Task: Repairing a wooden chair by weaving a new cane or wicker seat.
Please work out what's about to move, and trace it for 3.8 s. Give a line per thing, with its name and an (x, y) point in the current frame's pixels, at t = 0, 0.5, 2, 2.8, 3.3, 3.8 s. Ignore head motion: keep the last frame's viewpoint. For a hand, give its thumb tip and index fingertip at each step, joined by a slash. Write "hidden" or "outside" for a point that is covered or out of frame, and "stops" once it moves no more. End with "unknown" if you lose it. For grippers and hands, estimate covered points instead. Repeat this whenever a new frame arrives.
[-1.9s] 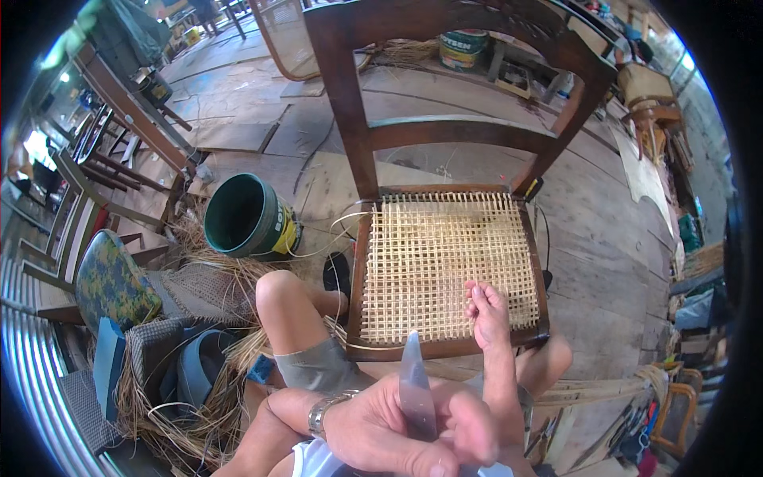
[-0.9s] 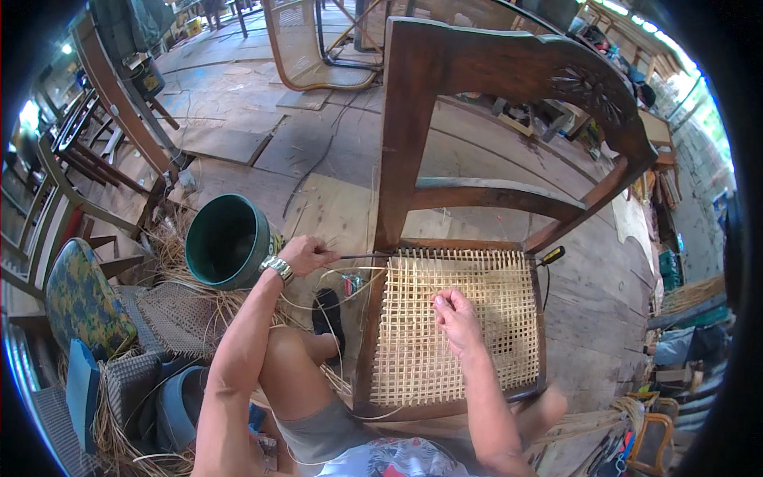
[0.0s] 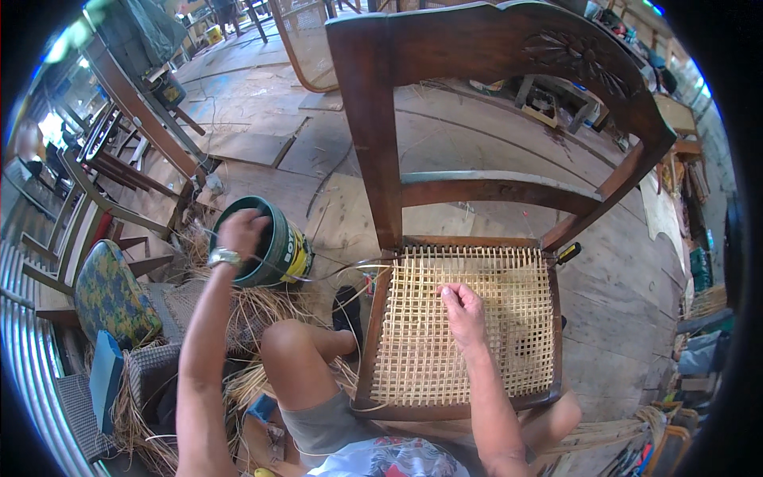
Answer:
long thin dark weaving rod: (346, 268) (303, 257) (376, 249) (367, 249) hidden hidden
long pale cane strand: (364, 266) (376, 275) stops
left hand: (265, 218)/(257, 214) (367, 258)/(355, 255) (377, 254)/(367, 257) stops
right hand: (444, 289)/(439, 293) (439, 291)/(436, 292) (397, 257)/(398, 255) (393, 254)/(396, 256) (395, 256)/(393, 252) (394, 253)/(394, 251)

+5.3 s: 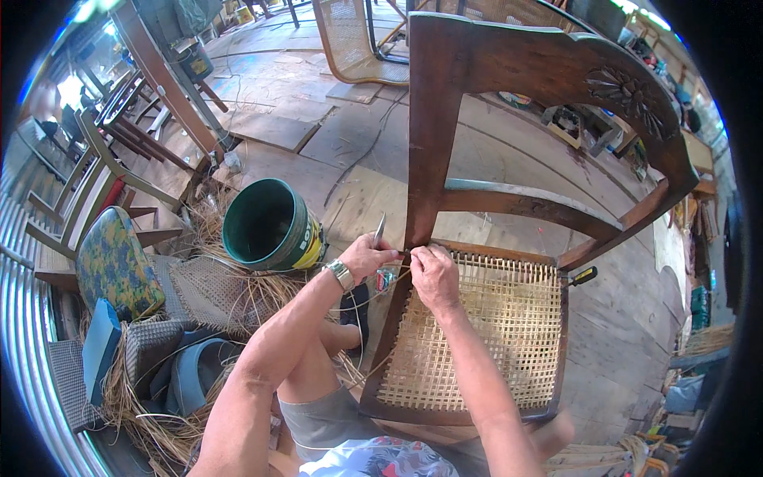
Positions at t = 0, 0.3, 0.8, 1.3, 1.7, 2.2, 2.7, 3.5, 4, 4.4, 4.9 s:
flat steel knife blade: (379, 233) (378, 231) (388, 229) (392, 231) (386, 230) (392, 232) (391, 231) (377, 237) (387, 240) (369, 237) (394, 238)
left hand: (399, 252)/(391, 255) (398, 252)/(388, 252) (396, 254)/(386, 251) (398, 255)/(388, 252) (398, 253)/(385, 250) (398, 254)/(387, 250) (398, 255)/(388, 251) (385, 260)/(387, 257) (404, 261)/(406, 262) (383, 249)/(373, 250) (408, 256)/(411, 258)

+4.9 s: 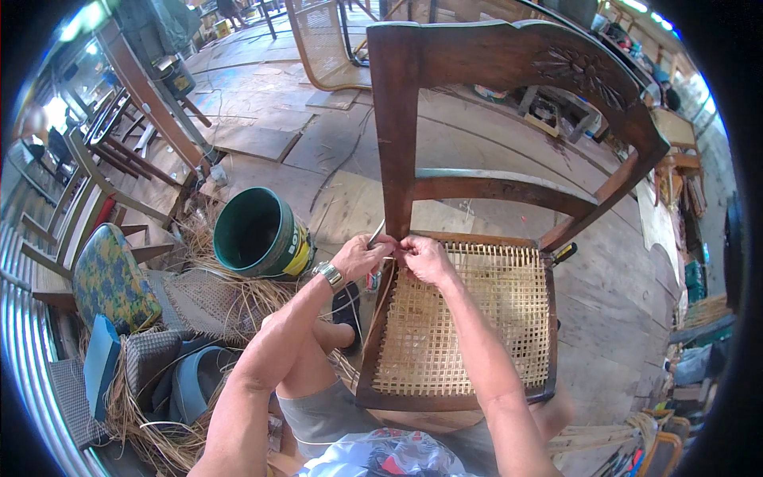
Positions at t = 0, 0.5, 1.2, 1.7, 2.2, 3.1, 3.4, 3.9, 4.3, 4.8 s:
flat steel knife blade: (377, 233) (388, 236) (388, 239) (380, 242) (384, 219) (428, 224) (414, 213) (418, 215) (420, 217) (424, 219)
long thin dark weaving rod: hidden hidden (382, 251) (368, 248) (375, 241) (391, 245) (391, 234) stops
long pale cane strand: (391, 259) (380, 257) (378, 260) (371, 254) (371, 255) (392, 251) (388, 246) (393, 244) (389, 245) (387, 250)
left hand: (391, 249)/(394, 250) (384, 257)/(379, 252) (374, 251)/(364, 256) (370, 252)/(362, 254) (366, 247)/(353, 240) (380, 249)/(368, 244) (386, 241)/(364, 234) stops
right hand: (397, 257)/(397, 257) (398, 256)/(393, 252) (406, 263)/(408, 254) (546, 326)/(538, 332) (551, 291)/(550, 289) (565, 283)/(568, 289) (568, 291)/(566, 295) (561, 284)/(561, 286) stops

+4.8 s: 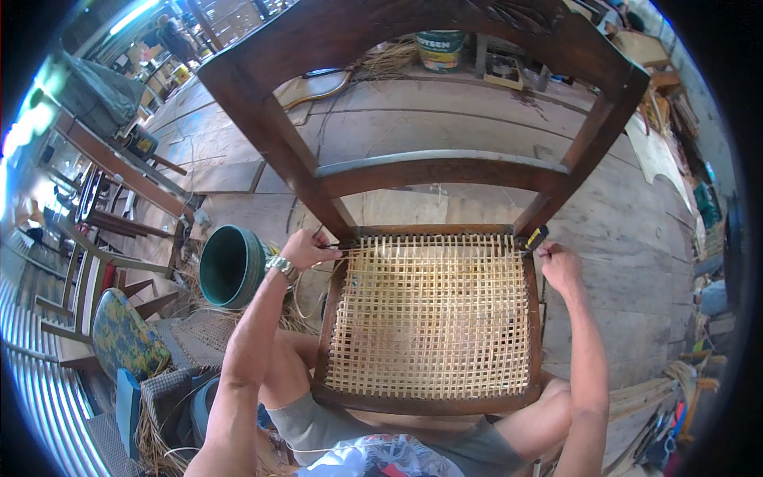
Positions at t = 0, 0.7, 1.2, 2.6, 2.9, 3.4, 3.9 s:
flat steel knife blade: (317, 233) (280, 222) (276, 213) hidden (438, 349) stops
long thin dark weaving rod: (340, 246) (326, 241) (542, 248) (530, 251) (527, 250) (556, 294) hidden
long pale cane strand: (342, 259) (327, 257) (330, 238) (337, 254) (515, 252) (529, 255) (543, 246)
left hand: (340, 255)/(321, 250) (300, 239)/(284, 242) (300, 231)/(287, 233) (469, 329)/(466, 311) (526, 296)/(525, 279) (549, 277)/(538, 277) (547, 270)/(552, 283)
right hand: (545, 251)/(545, 252) (531, 247)/(529, 246) (553, 259)/(552, 257) (539, 250)/(543, 252) (528, 259)/(534, 262) (535, 259)/(533, 255) (534, 244)/(532, 248)

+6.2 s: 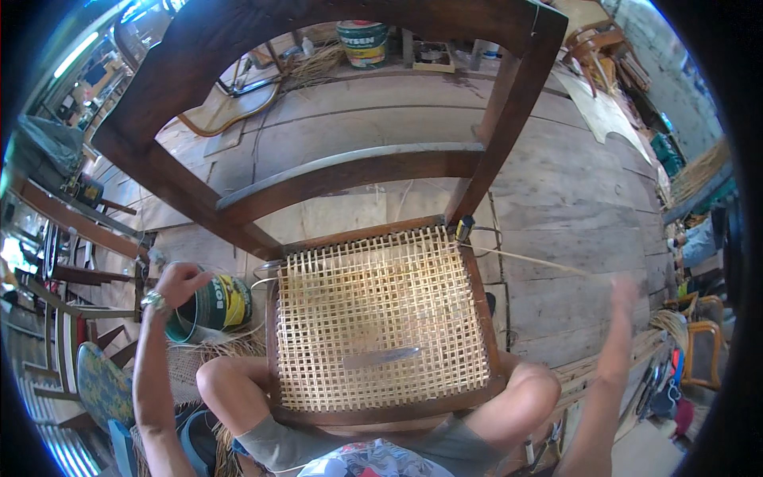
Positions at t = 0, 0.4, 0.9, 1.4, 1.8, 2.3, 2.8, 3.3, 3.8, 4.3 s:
long pale cane strand: (507, 254) (367, 248) (356, 254) (359, 252) (367, 250) (363, 251) (462, 240) (485, 239) (479, 244) (365, 254)
left hand: (208, 277)/(195, 285) (129, 232)/(130, 254) (252, 253)/(243, 258) (236, 242)/(239, 258) (273, 274)/(272, 259) (274, 277)/(270, 273) (269, 279)/(268, 277) (277, 280)/(275, 275) (279, 276)/(275, 260) (248, 277)/(245, 269)
right hand: (604, 283)/(608, 278) (499, 247)/(496, 241) (586, 246)/(591, 243) (483, 239)/(482, 240) (536, 255)/(537, 261) (485, 246)/(487, 239) (478, 242)/(481, 241) (506, 237)/(515, 237) (522, 243)/(530, 243) (483, 245)/(484, 235)

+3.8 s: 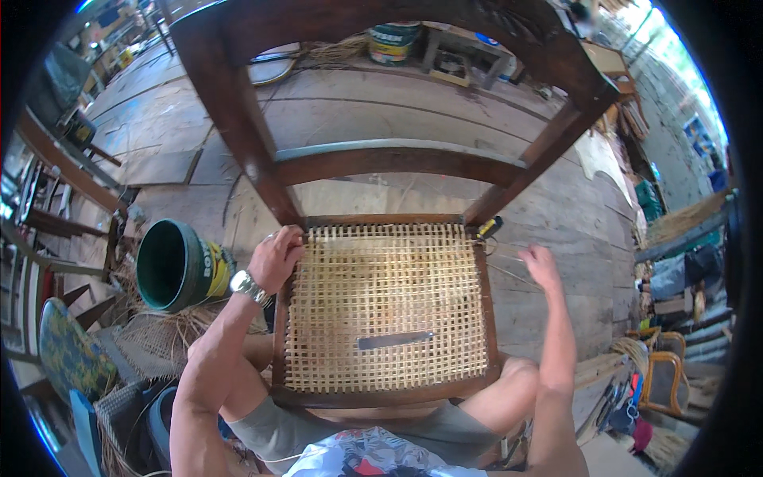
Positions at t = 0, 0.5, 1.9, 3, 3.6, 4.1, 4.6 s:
long pale cane strand: (498, 247) (386, 241) (378, 216) hidden (280, 241) (272, 234) (270, 238)
flat steel knife blade: hidden hidden hidden hidden hidden (359, 223) (349, 208)
left hand: (299, 248)/(297, 231) (265, 245)/(261, 236) (280, 230)/(286, 229) (269, 238)/(270, 237) (290, 237)/(289, 243) stops
right hand: (521, 255)/(527, 256) (489, 251)/(489, 242) (577, 413)/(577, 410) (481, 421)/(479, 416) (591, 412)/(592, 403) (334, 230)/(336, 225) (324, 219)/(331, 231)

